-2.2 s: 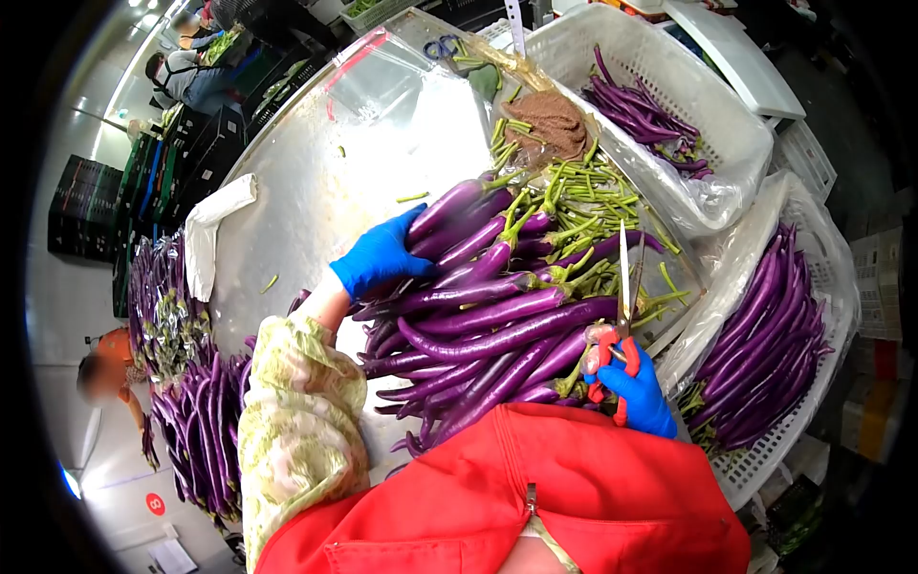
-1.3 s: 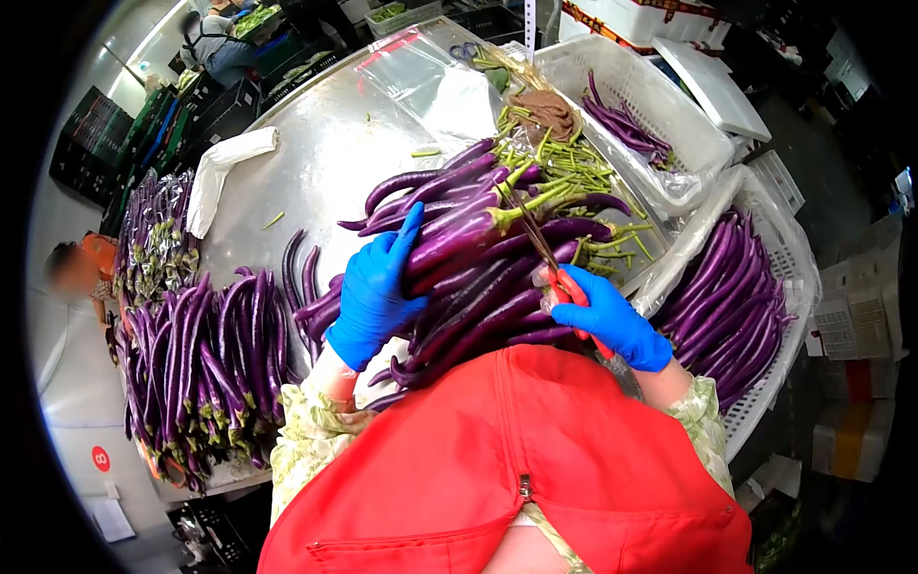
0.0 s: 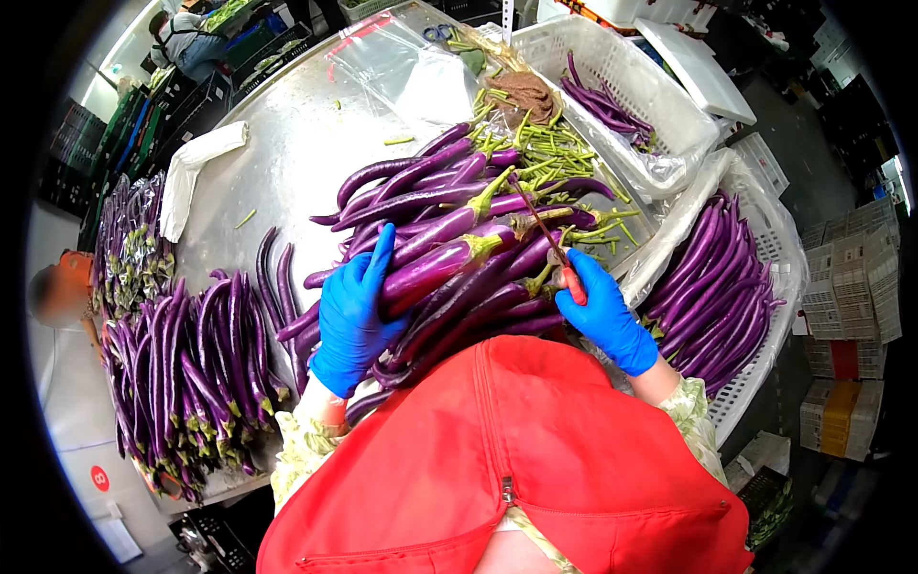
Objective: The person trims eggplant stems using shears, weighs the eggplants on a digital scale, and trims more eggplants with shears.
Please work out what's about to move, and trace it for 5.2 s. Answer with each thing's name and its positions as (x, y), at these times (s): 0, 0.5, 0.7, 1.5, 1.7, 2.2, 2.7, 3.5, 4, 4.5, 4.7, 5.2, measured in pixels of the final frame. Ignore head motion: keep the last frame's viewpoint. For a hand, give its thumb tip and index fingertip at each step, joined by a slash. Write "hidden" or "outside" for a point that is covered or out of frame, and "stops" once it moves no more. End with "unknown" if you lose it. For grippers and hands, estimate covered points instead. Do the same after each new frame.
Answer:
red-handled shears: (561, 258) (553, 271) (550, 267) (560, 245) (550, 248) (541, 258) (579, 265) (614, 270) (610, 278) (618, 262) (606, 261) (610, 264)
bunch of purple eggplants: (413, 278) (420, 300) (426, 301) (104, 400) (125, 398) (137, 406) (163, 373) stops
pair of long purple eggplants: hidden hidden hidden hidden hidden hidden hidden (450, 221) (480, 226) (439, 209) (444, 207) (441, 197)
left hand: (406, 305)/(393, 226) (409, 324)/(402, 246) (419, 324)/(411, 246) (94, 412)/(85, 381) (111, 388)/(112, 353) (107, 364)/(117, 358) (147, 354)/(127, 362) (438, 263)/(447, 207) (508, 252)/(504, 213) (434, 230)/(434, 194) (444, 233)/(436, 195) (468, 206)/(453, 183)
right hand: (563, 293)/(564, 253) (567, 310)/(556, 267) (555, 303)/(547, 264) (546, 273)/(547, 242) (528, 275)/(530, 245) (524, 281)/(527, 249) (560, 284)/(563, 249) (588, 299)/(595, 267) (609, 281)/(613, 246) (591, 285)/(600, 253) (584, 290)/(588, 253) (587, 296)/(591, 259)

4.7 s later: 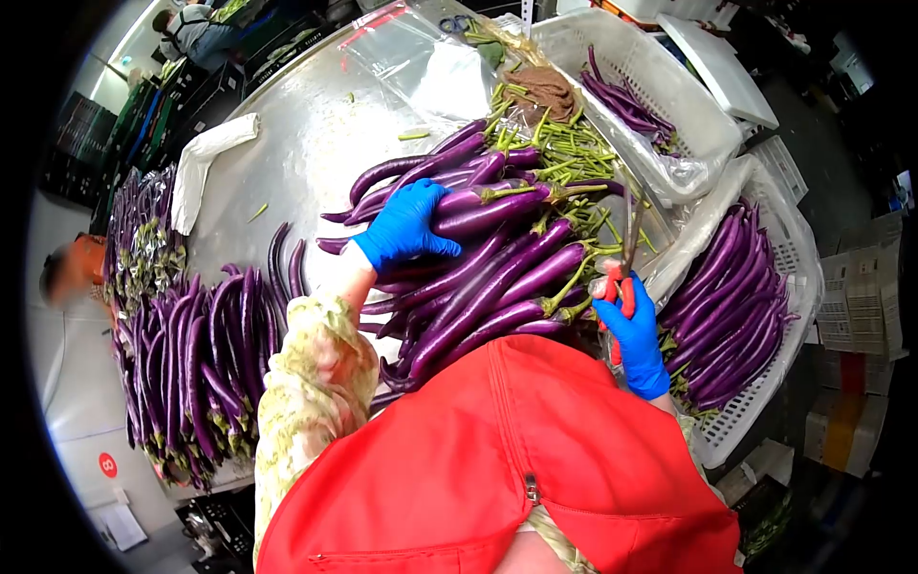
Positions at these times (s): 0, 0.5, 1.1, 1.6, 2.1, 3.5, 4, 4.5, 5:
red-handled shears: (624, 276) (627, 278) (567, 238) (458, 238) (614, 160) hidden hidden hidden hidden
pair of long purple eggplants: (459, 211) (456, 201) (348, 166) (345, 324) (290, 369) (262, 566) (238, 542) (160, 509) (133, 444)
left hand: (458, 238)/(451, 198) (484, 211)/(469, 186) (383, 137)/(379, 113) (361, 308)/(376, 276) (283, 353)/(317, 320) (257, 572)/(255, 554) (241, 554)/(239, 544) (167, 512)/(155, 506) (141, 450)/(131, 438)
right hand: (600, 305)/(606, 266) (602, 310)/(608, 272) (559, 288)/(565, 233) (461, 286)/(457, 234) (591, 190)/(618, 160) (294, 477)/(274, 466) (293, 454)/(275, 446) (283, 462)/(272, 456) (226, 502)/(223, 496)

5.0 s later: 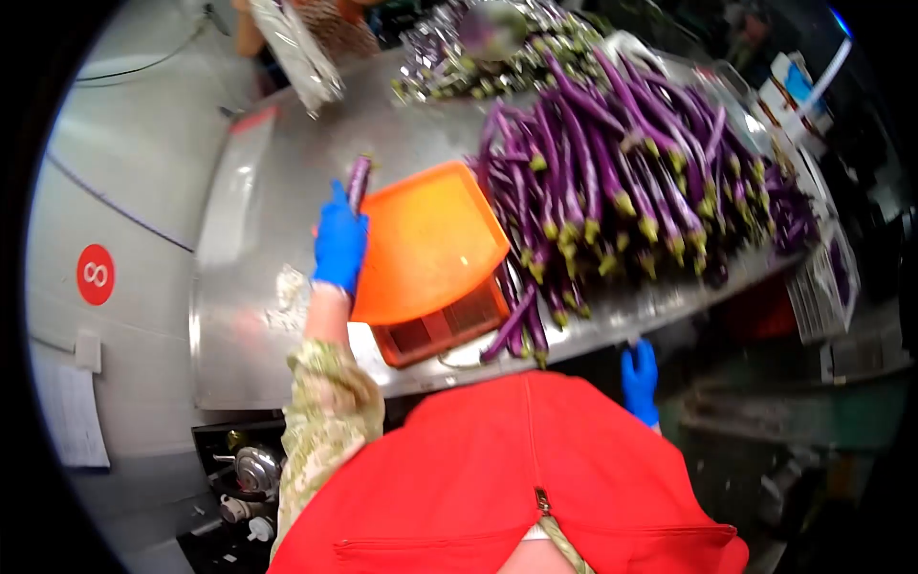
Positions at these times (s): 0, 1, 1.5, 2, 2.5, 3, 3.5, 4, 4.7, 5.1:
pair of long purple eggplants: (354, 194) (361, 265) stops
pair of curved purple eggplants: hidden (630, 90) (393, 254) (397, 328) (414, 224) (407, 240) (420, 219) stops
bunch of three purple eggplants: hidden hidden hidden (674, 110) (591, 90) (572, 36) (376, 311) (405, 279) (400, 287) (400, 287)
left hand: (358, 224)/(343, 187) (295, 328)/(276, 303) (269, 305)/(365, 261) (389, 329)/(427, 285) (411, 250)/(374, 192) (400, 234)/(365, 204) (323, 291)/(317, 270) (399, 203)/(407, 205) (358, 257)/(345, 263) (335, 259)/(332, 258)
right hand: (628, 356)/(633, 343) (628, 104)/(622, 101) (458, 251)/(403, 247) (427, 253)/(403, 268) (596, 115)/(608, 96) (587, 71)/(572, 19) (401, 265)/(386, 267) (432, 248)/(404, 255) (467, 256)/(463, 232) (557, 281)/(557, 261)

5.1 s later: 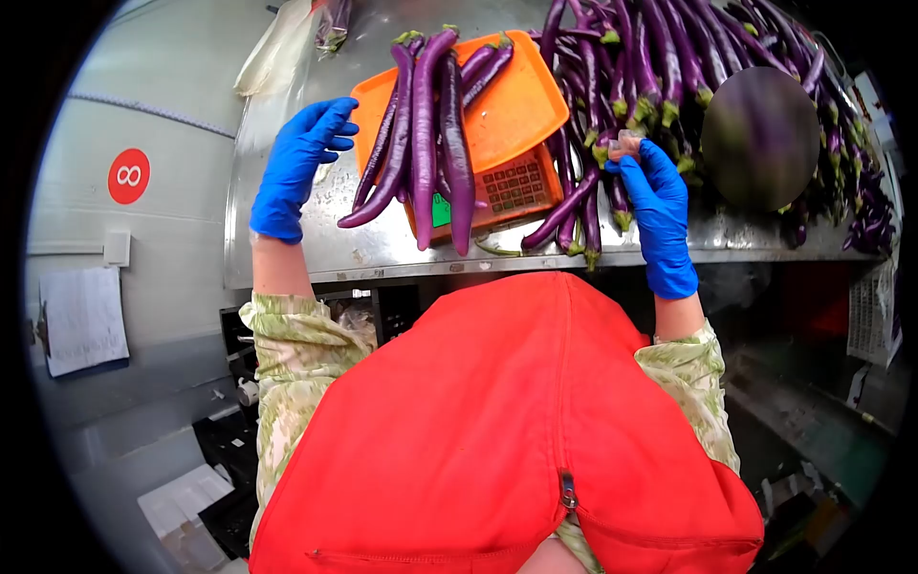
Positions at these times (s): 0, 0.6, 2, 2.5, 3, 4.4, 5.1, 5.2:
long dark purple eggplant: hidden hidden hidden hidden hidden hidden (801, 68) (779, 54)
left hand: (346, 101)/(351, 107) (352, 98)/(362, 83) outside (390, 106)/(367, 117) outside (518, 79)/(530, 65) (349, 122)/(349, 103) (331, 132)/(332, 115)
right hand: (622, 160)/(625, 136) (649, 224)/(648, 205) (638, 54)/(563, 24) (769, 36)/(772, 17) (798, 8)/outside (579, 152)/(553, 105) (791, 57)/(798, 52) (752, 47)/(765, 38)

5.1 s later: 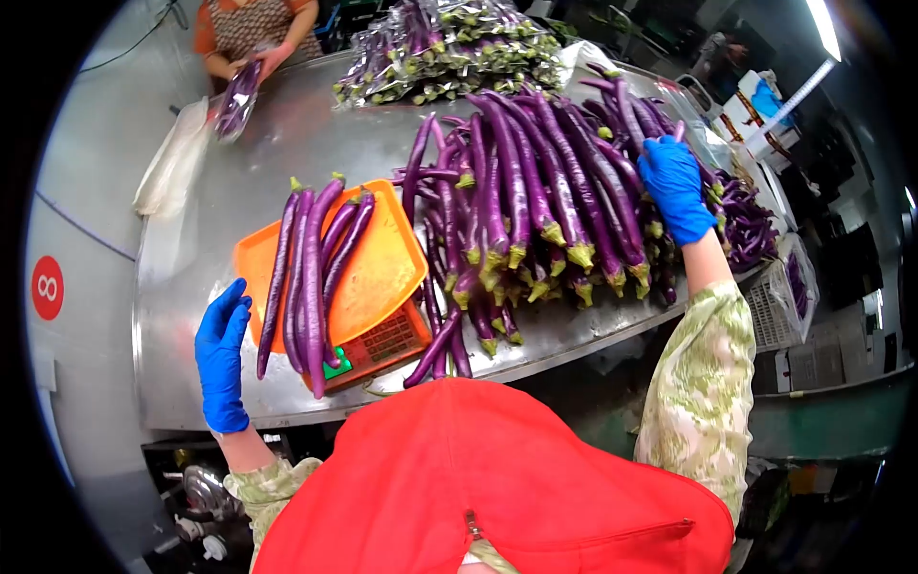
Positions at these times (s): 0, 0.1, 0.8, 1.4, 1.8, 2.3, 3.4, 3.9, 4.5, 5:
long dark purple eggplant: (653, 165) (629, 163) (363, 276) (366, 299) (366, 299) (366, 299) (366, 299) (366, 299) (366, 299) (354, 281)
thin dark purple eggplant: (277, 280) (277, 280) (277, 280) (277, 280) (277, 280) (275, 294) (297, 373) (526, 243) (628, 129) hidden
left hand: (243, 305)/(240, 282) (229, 314)/(226, 292) (245, 303)/(241, 284) (261, 285)/(256, 269) (277, 293)/(261, 263) (279, 281)/(269, 257) (322, 274)/(295, 204) (462, 374)/(467, 301) (292, 284)/(278, 265) (302, 289)/(293, 239)
right hand: (642, 158)/(651, 149) (600, 166)/(616, 151) (357, 283)/(365, 269) (484, 297)/(471, 279) (500, 305)/(492, 286) (461, 314)/(450, 298) (460, 312)/(447, 292) (518, 244)/(500, 229) (636, 144)/(643, 118) (351, 270)/(352, 270)

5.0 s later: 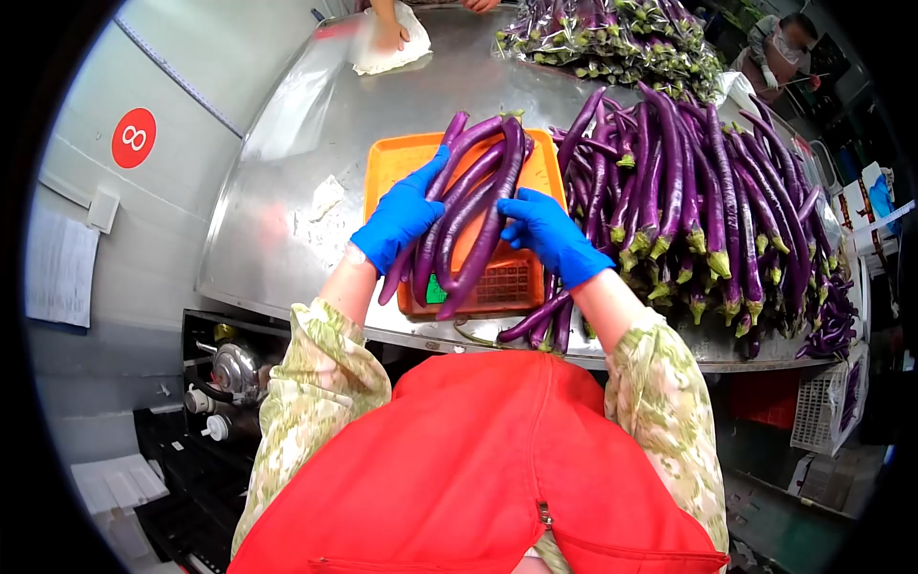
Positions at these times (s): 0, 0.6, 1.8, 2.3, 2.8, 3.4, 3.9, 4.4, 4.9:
thick purple eggplant: (448, 208) (438, 230) (566, 253) (643, 188) (732, 153) (749, 210) stops
light purple eggplant: hidden hidden hidden hidden hidden (821, 231) (846, 168) (840, 204) hidden
left hand: (440, 204)/(446, 152) (474, 186)/(472, 163) (648, 102)/(623, 82) (644, 162)/(636, 127) (612, 229)/(605, 187) (473, 223)/(475, 187) (425, 236)/(425, 200) (433, 245)/(432, 209) (419, 249)/(419, 211)
right hand: (500, 202)/(497, 203) (489, 182)/(486, 181) (617, 158)/(574, 109) (625, 217)/(606, 199) (733, 202)/(735, 181) (822, 231)/(820, 234) (846, 148)/(847, 154) unknown

